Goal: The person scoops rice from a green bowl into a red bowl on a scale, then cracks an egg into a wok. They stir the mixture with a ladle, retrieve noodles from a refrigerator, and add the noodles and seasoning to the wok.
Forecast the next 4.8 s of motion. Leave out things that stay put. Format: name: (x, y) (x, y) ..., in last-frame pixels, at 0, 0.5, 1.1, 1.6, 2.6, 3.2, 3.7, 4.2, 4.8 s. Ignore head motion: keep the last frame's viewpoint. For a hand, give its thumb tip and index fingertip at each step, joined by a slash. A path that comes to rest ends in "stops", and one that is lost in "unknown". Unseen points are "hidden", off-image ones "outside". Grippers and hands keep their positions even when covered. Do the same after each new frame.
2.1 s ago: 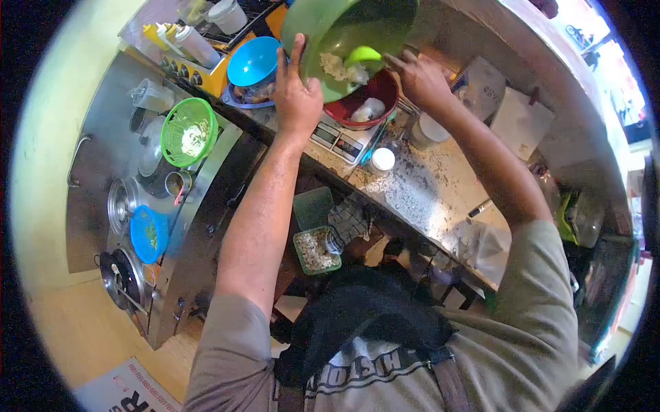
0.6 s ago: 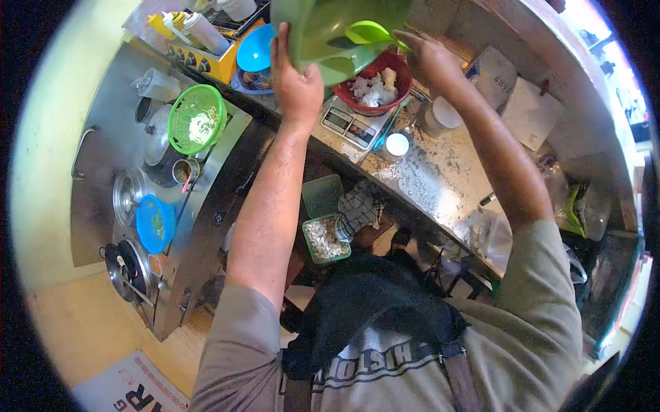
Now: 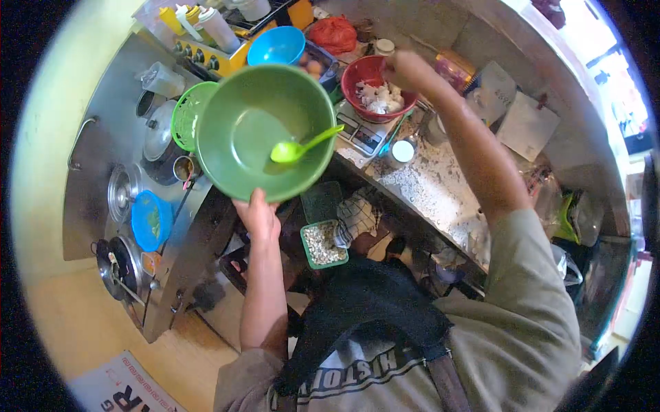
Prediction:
large green bowl: (265, 134) (304, 221) (320, 213) (320, 211) (324, 216) (341, 213) (373, 184) stops
green plastic rice spoon: (302, 146) (322, 228) (334, 222) (334, 221) (336, 226) (349, 224) hidden hidden hidden
left hand: (262, 188)/(243, 174) (296, 264)/(285, 255) (307, 256)/(296, 243) (305, 256)/(294, 242) (309, 257)/(299, 244) (324, 242)/(315, 231) (365, 194)/(360, 191) (281, 227)/(268, 218) (255, 292)/(231, 286)
right hand: (383, 77)/(383, 68) (381, 90)/(382, 85) (343, 159)/(343, 154) (369, 98)/(371, 94) (368, 101)/(369, 96) (362, 228)/(359, 222) (368, 173)/(357, 166) (313, 83)/(314, 82) (318, 53)/(323, 45)

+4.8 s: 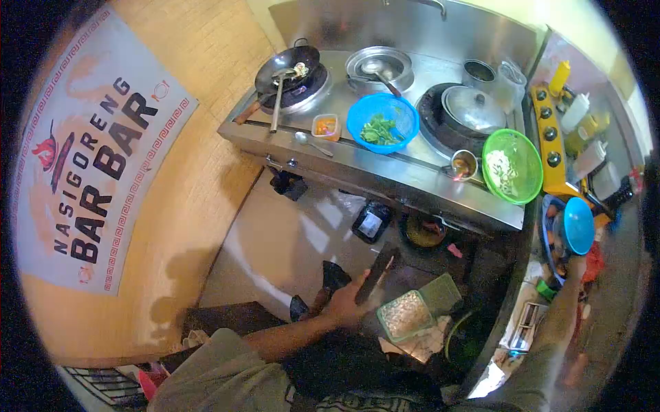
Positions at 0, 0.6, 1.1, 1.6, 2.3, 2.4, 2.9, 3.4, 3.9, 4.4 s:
brown egg: hidden (336, 177) (341, 140) (350, 142) (283, 61) (282, 62) (285, 62) (270, 47) (221, 149) hidden
left hand: (373, 303)/(367, 270) (286, 267)/(295, 253) (220, 239)/(220, 232) (236, 199)/(239, 195) (279, 60)/(286, 58) (280, 59)/(286, 59) (283, 64)/(287, 60) (264, 53)/(268, 51) (218, 150)/(223, 147) (222, 227)/(225, 225)
right hand: (572, 253)/(578, 252) (347, 171)/(339, 163) (339, 136)/(345, 135) (346, 137)/(356, 135) (279, 61)/(287, 60) (279, 60)/(286, 59) (285, 63)/(288, 56) (274, 54)/(271, 45) (219, 153)/(225, 145) (247, 179)/(252, 180)

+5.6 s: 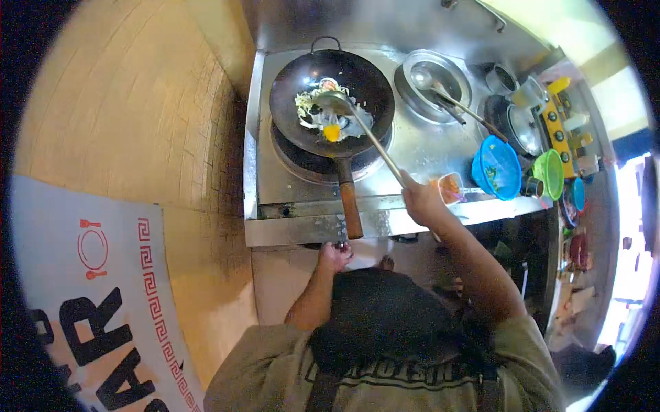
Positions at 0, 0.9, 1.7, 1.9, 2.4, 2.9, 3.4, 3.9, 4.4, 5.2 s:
red bowl: (577, 250) (577, 250) (577, 250) (577, 250) (577, 250) (577, 250) (577, 250) (592, 232) (502, 122) (362, 68)
long metal ladle: (375, 144) (396, 154) (383, 139) (370, 151) (392, 164) (394, 168) (367, 157) (381, 171) (344, 167) (299, 176)
left hand: (334, 241)/(341, 245) (335, 261)/(332, 259) (350, 242)/(354, 242) (322, 284)/(324, 279) (364, 272)/(367, 266) (412, 191)/(421, 199) (404, 156)/(400, 162) (409, 175)/(409, 184) (362, 173)/(362, 188) (307, 191)/(309, 203)
right hand: (409, 195)/(405, 172) (423, 202)/(417, 180) (415, 195)/(414, 172) (413, 207)/(410, 182) (424, 218)/(423, 189) (416, 235)/(416, 222) (585, 254)/(577, 252) (576, 241)/(577, 240) (521, 145)/(521, 120) (390, 85)/(373, 57)

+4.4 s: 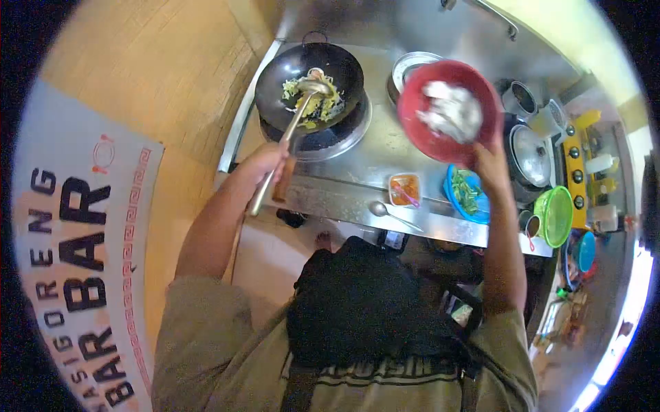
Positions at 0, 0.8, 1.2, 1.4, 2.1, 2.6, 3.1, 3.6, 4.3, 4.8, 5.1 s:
red bowl: (450, 111) (308, 54) (481, 86) (578, 234) (567, 318) stops
long metal ladle: (286, 139) (238, 133) (257, 142) (277, 139) (337, 159) (343, 131) (314, 138) (326, 128) (297, 133) (317, 137) (328, 111)
left hand: (287, 143)/(286, 156) (233, 146)/(235, 156) (251, 151)/(256, 159) (271, 146)/(279, 154) (341, 176)/(341, 179) (308, 170)/(301, 154) (296, 175)/(297, 175) (296, 176)/(291, 178) (294, 175)/(293, 181) (297, 179)/(294, 184) (296, 172)/(293, 178)
right hand: (474, 142)/(482, 114) (337, 71)/(318, 45) (484, 121)/(517, 101) (567, 257)/(579, 257) (549, 257)/(541, 247) (362, 181)/(363, 155) (344, 190)/(339, 158) (352, 178)/(350, 146) (308, 171)/(317, 161) (346, 194)/(338, 165) (379, 158)/(365, 124)

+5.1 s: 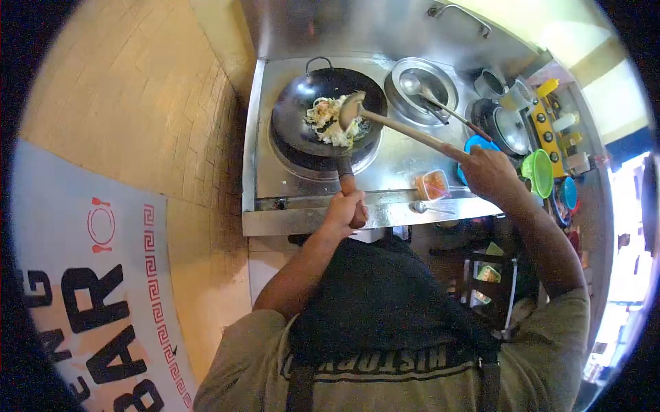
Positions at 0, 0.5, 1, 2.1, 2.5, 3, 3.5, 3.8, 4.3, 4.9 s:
long metal ladle: (410, 132) (385, 136) (348, 142) (349, 102) (351, 104) (365, 117) (341, 100) (350, 106) (368, 145) (340, 140)
left hand: (363, 192)/(362, 198) (352, 188)/(337, 161) (374, 153)/(369, 154) (380, 113)/(374, 109) (375, 107)/(368, 109) (387, 117)/(380, 118) (365, 97)/(361, 99) (365, 111)/(366, 106) (362, 139)/(357, 130) (328, 159)/(345, 146)
right hand: (467, 168)/(450, 142) (409, 170)/(405, 156) (362, 205)/(378, 193) (360, 128)/(385, 125) (358, 120)/(372, 120) (364, 134)/(381, 134) (342, 112)/(356, 113) (348, 127)/(363, 121) (370, 185)/(376, 170) (507, 276)/(507, 259)

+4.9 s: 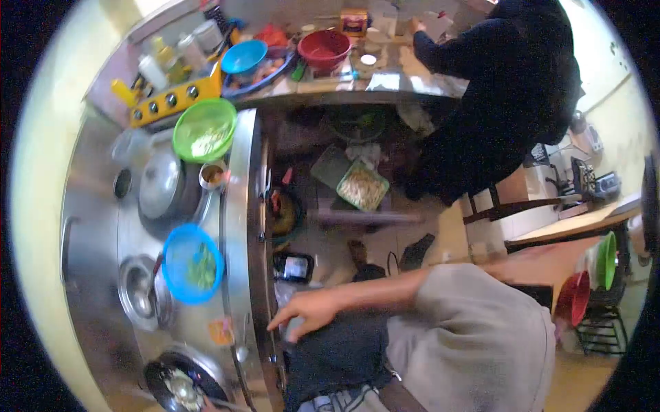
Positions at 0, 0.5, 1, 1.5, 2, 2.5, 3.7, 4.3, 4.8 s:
left hand: (217, 406)/(204, 393) (359, 199)/(352, 186) (361, 199)/(353, 195) (356, 212)/(344, 210) (353, 214)/(344, 213) (352, 213)/(345, 213) (352, 206)/(346, 203) (362, 198)/(356, 193) (330, 315)/(330, 311)
right hand: (295, 340)/(274, 329) (410, 115)/(413, 109) (396, 63)/(405, 58) (393, 42)/(398, 37) (393, 45)/(395, 44) (395, 39)/(405, 35) (399, 43)/(406, 36) (397, 53)/(398, 56) (375, 170)/(375, 161)

